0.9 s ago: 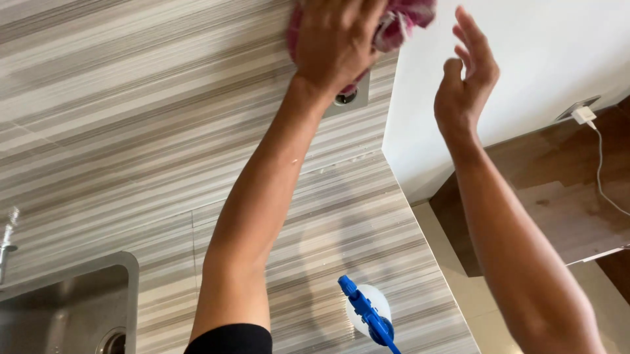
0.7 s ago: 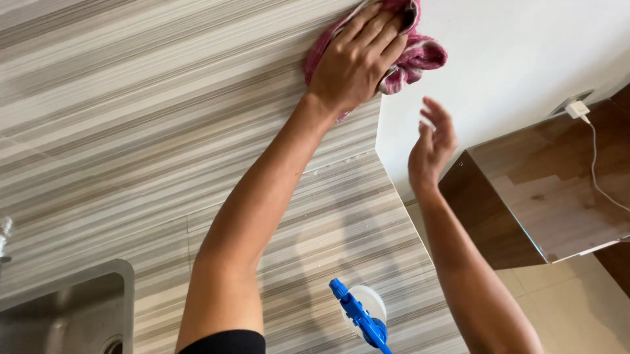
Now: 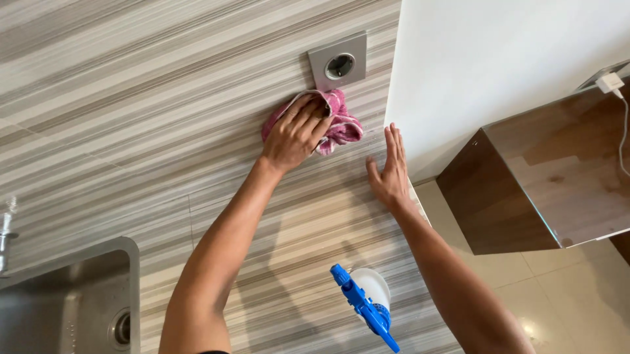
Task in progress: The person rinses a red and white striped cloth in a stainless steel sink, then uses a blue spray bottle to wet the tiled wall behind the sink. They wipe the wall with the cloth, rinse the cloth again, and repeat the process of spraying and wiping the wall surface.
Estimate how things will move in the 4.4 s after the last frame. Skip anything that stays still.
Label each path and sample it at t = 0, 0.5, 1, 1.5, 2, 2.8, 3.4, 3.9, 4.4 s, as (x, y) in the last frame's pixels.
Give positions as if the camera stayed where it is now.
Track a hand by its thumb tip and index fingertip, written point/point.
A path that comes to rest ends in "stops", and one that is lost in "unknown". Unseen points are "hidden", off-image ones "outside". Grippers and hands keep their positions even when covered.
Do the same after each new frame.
red and white striped cloth: (315, 121) (365, 101) (383, 74) (353, 117) (320, 149) (307, 134) (311, 45) (317, 34) (240, 171)
left hand: (324, 125)/(332, 111) (373, 106)/(382, 84) (389, 78)/(391, 59) (365, 124)/(367, 109) (327, 147)/(334, 142) (306, 140)/(307, 126) (319, 43)/(299, 21) (334, 42)/(305, 1) (228, 170)/(229, 168)
right hand: (371, 160)/(388, 127) (373, 170)/(391, 129) (374, 169)/(394, 126) (376, 160)/(397, 124) (389, 160)/(403, 126) (380, 170)/(394, 132) (359, 183)/(378, 137) (360, 191)/(364, 144) (354, 197)/(353, 152)

